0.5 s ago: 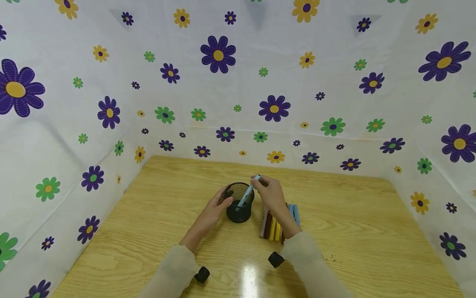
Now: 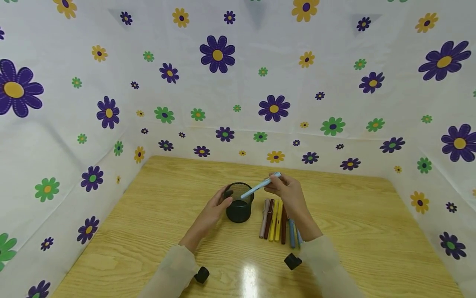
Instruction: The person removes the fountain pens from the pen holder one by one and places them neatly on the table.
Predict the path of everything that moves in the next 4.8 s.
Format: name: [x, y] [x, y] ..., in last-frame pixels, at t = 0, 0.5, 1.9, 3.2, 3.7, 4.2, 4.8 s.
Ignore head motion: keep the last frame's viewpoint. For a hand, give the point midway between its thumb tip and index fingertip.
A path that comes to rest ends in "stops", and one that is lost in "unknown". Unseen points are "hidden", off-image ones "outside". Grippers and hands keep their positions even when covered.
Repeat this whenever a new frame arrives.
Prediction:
light blue fountain pen: [260, 185] [278, 183] [333, 207] [323, 223] [319, 224] [315, 226] [309, 225]
right hand: [269, 175] [287, 175] [340, 193] [326, 204] [319, 204] [314, 205] [309, 204]

